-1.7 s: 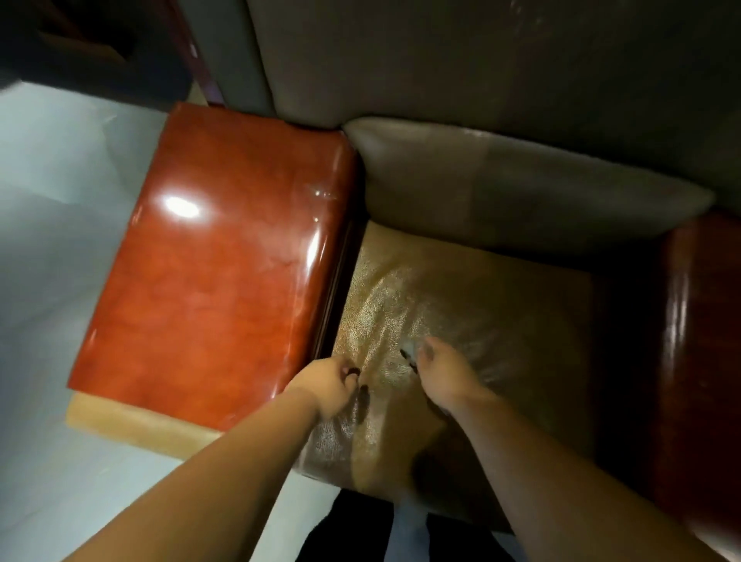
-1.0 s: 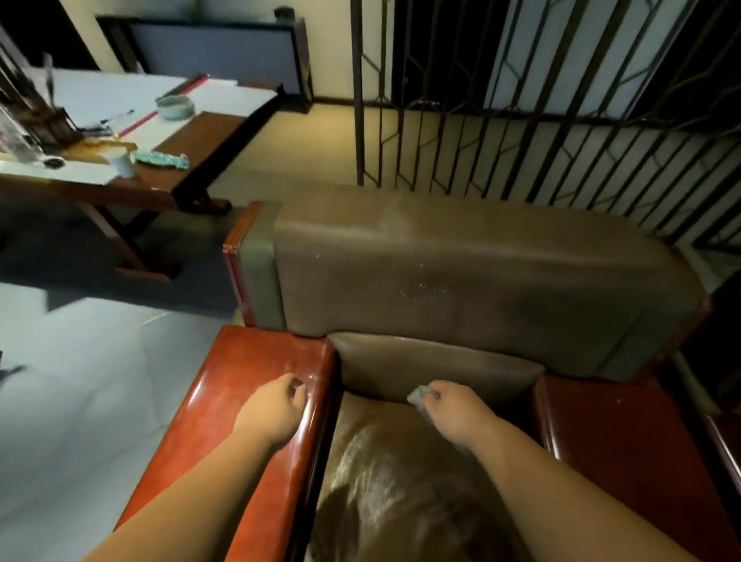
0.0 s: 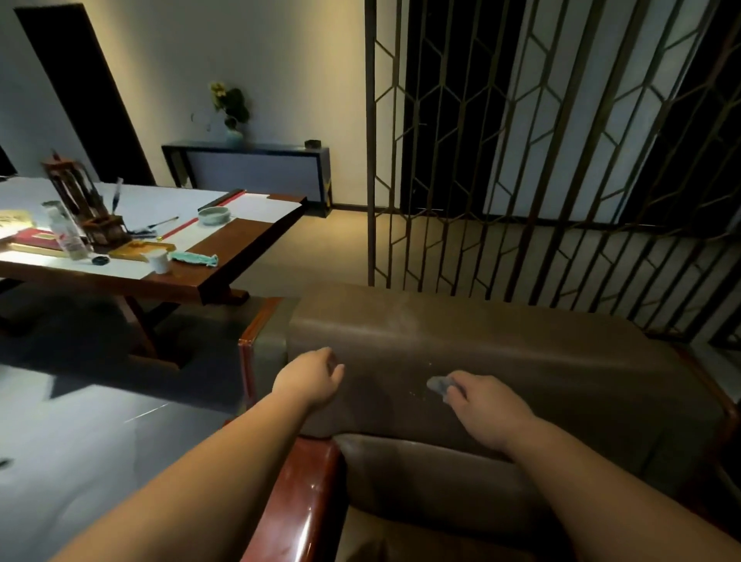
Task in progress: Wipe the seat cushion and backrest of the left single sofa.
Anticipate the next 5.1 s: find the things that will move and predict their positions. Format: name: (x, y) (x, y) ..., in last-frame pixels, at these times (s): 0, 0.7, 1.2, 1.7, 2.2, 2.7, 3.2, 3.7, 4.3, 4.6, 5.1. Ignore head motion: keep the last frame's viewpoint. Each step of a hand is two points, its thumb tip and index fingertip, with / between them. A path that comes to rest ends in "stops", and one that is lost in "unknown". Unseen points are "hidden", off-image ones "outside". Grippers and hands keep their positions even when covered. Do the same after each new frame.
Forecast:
small gray cleaning cloth: (439, 385) (330, 312) (308, 301) (306, 307) (303, 306) (317, 319) (356, 291) (353, 296) (374, 313) (406, 303) (382, 291)
left hand: (343, 363)/(335, 361) (302, 317)/(295, 307) (299, 329)/(296, 317) (297, 328)/(296, 315) (296, 327)/(295, 310) (297, 326)/(294, 309) (329, 297)/(327, 284) (331, 297)/(327, 283) (346, 294)/(339, 286) (368, 302)/(365, 287) (368, 302)/(365, 288)
right hand: (448, 385)/(444, 390) (330, 319)/(333, 307) (304, 306)/(307, 290) (299, 315)/(305, 296) (297, 311)/(301, 293) (310, 332)/(316, 308) (354, 294)/(363, 282) (345, 301)/(349, 287) (372, 323)/(372, 299) (390, 307)/(403, 295) (370, 295)/(372, 284)

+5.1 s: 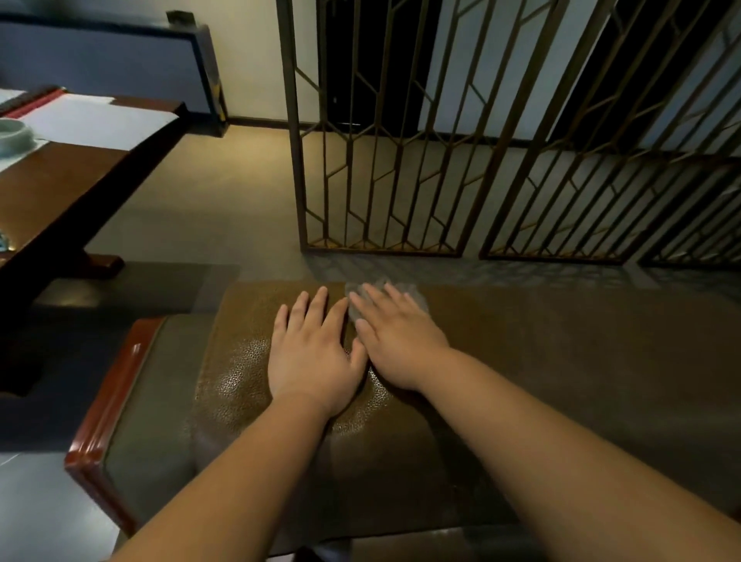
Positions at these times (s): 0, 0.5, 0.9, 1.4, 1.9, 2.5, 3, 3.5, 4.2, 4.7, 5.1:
small gray cleaning cloth: (382, 301) (424, 361) (461, 376) (545, 368) (538, 306) (592, 322) (608, 358) (637, 366) (729, 364) outside (711, 321)
left hand: (360, 332)/(343, 294) (360, 333)/(342, 296) (364, 333)/(347, 297) (486, 337)/(455, 299) (477, 338)/(450, 300) (474, 338)/(448, 302) (482, 341)/(462, 305) (497, 346)/(476, 311) (621, 356)/(584, 316) (609, 357)/(574, 319) (611, 358)/(575, 319)
right hand: (361, 315)/(356, 285) (415, 388)/(407, 337) (439, 402)/(433, 348) (531, 391)/(522, 343) (528, 312)/(521, 282) (568, 329)/(567, 300) (587, 376)/(577, 336) (612, 383)/(602, 344) (736, 376)/(711, 338) (735, 347)/(719, 320) (699, 327)/(691, 299)

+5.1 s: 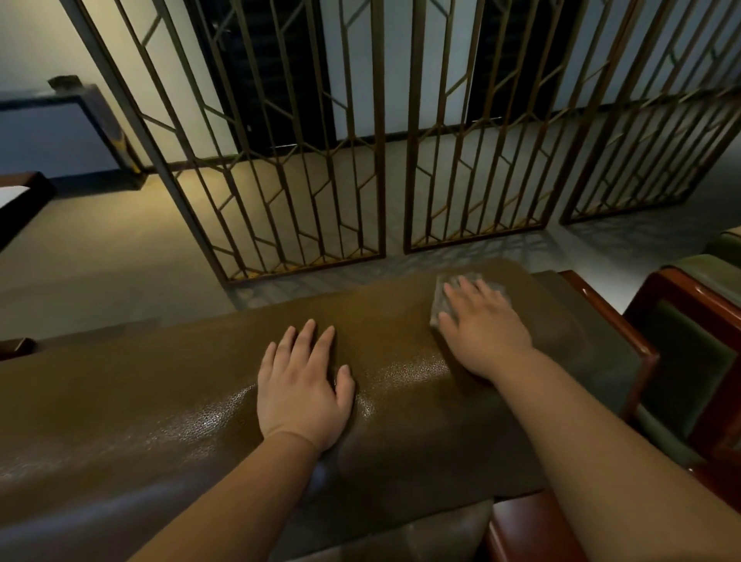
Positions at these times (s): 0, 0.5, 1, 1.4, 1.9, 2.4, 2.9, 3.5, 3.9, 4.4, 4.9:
small gray cleaning cloth: (461, 297) (415, 280) (447, 296) (503, 315) (496, 319) (524, 315) (512, 381) (583, 374) (573, 394) (581, 412) (567, 456)
left hand: (345, 363)/(328, 326) (345, 363)/(327, 327) (343, 364)/(326, 329) (346, 361)/(329, 324) (452, 336)/(430, 295) (444, 334)/(425, 297) (446, 333)/(432, 295) (478, 379)/(497, 338) (480, 387)/(498, 339) stops
right hand: (443, 307)/(449, 277) (387, 289)/(391, 265) (422, 313)/(425, 281) (474, 326)/(478, 294) (473, 343)/(469, 303) (502, 332)/(502, 294) (480, 405)/(515, 369) (571, 375)/(604, 363) (552, 397)/(590, 387) (574, 406)/(602, 412) (552, 444)/(578, 454)

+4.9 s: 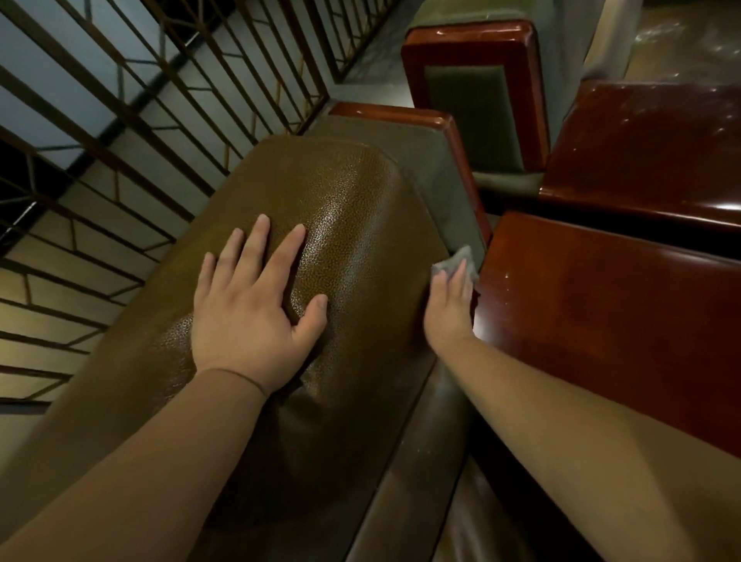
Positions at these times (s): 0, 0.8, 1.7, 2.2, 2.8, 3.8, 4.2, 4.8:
small gray cleaning cloth: (456, 267) (458, 285) (419, 306) (428, 322) (418, 327) (331, 379) (351, 366) (309, 410)
left hand: (320, 292)/(293, 225) (316, 289)/(290, 223) (320, 286)/(293, 222) (316, 282)/(291, 221) (315, 283)/(293, 221) (232, 398)/(226, 325) (231, 397)/(218, 326) (233, 393)/(214, 321)
right hand: (438, 269)/(463, 256) (445, 290)/(468, 270) (419, 321)/(430, 284) (421, 334)/(436, 299) (392, 343)/(425, 310) (311, 398)/(345, 347) (343, 390)/(351, 351) (284, 461)/(307, 386)

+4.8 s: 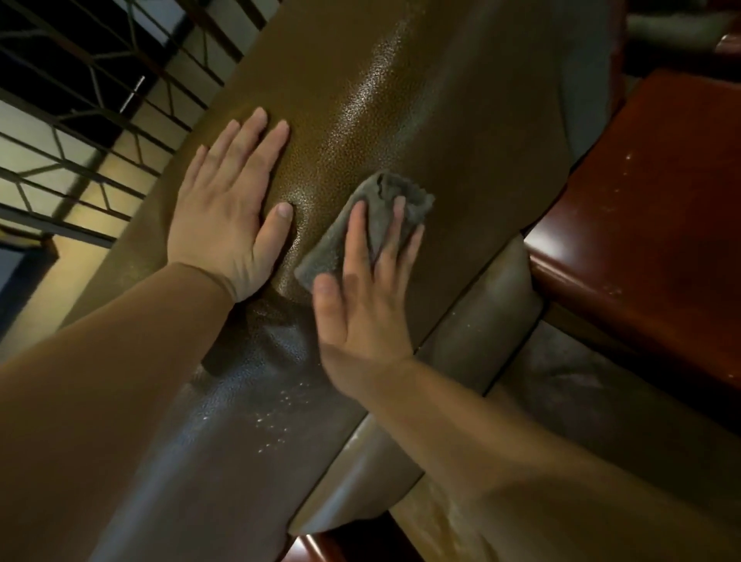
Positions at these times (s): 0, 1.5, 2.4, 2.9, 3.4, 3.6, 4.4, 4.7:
small gray cleaning cloth: (365, 229) (381, 308) (342, 356) (348, 395) (350, 404) (198, 439) (193, 472) (300, 446)
left hand: (292, 197)/(279, 125) (186, 377)/(189, 309) (184, 377)/(178, 312) (183, 378)/(176, 313) (182, 378)/(177, 313) (180, 373)/(180, 310) (73, 500)/(77, 432) (81, 493)/(76, 429)
right hand: (334, 265)/(365, 211) (349, 335)/(392, 290) (317, 385)/(358, 335) (318, 418)/(369, 366) (320, 425)/(366, 384) (156, 505)/(208, 407) (139, 550)/(212, 429) (258, 482)/(322, 417)

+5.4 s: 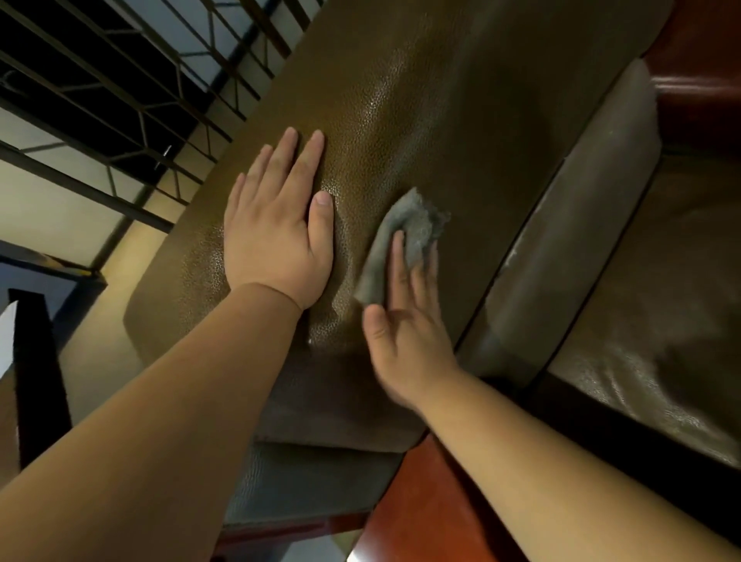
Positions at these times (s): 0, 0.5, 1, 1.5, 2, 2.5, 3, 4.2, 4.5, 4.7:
small gray cleaning cloth: (401, 241) (414, 300) (433, 329) (429, 406) (463, 369) (559, 253) (583, 158) (623, 87) (568, 177) (580, 153)
left hand: (319, 188)/(313, 137) (269, 266)/(271, 209) (256, 281)/(255, 223) (280, 291)/(252, 224) (282, 293)/(254, 227) (507, 151)/(509, 85) (523, 150)/(528, 86) (516, 149)/(526, 85) (520, 148)/(530, 85) (525, 146)/(533, 85)
right hand: (374, 300)/(410, 239) (387, 343)/(426, 293) (389, 351)/(435, 316) (382, 414)/(434, 390) (429, 397)/(477, 359) (546, 280)/(568, 242) (546, 187)/(564, 167) (591, 112)/(619, 81) (531, 210)/(548, 185) (547, 181)/(570, 151)

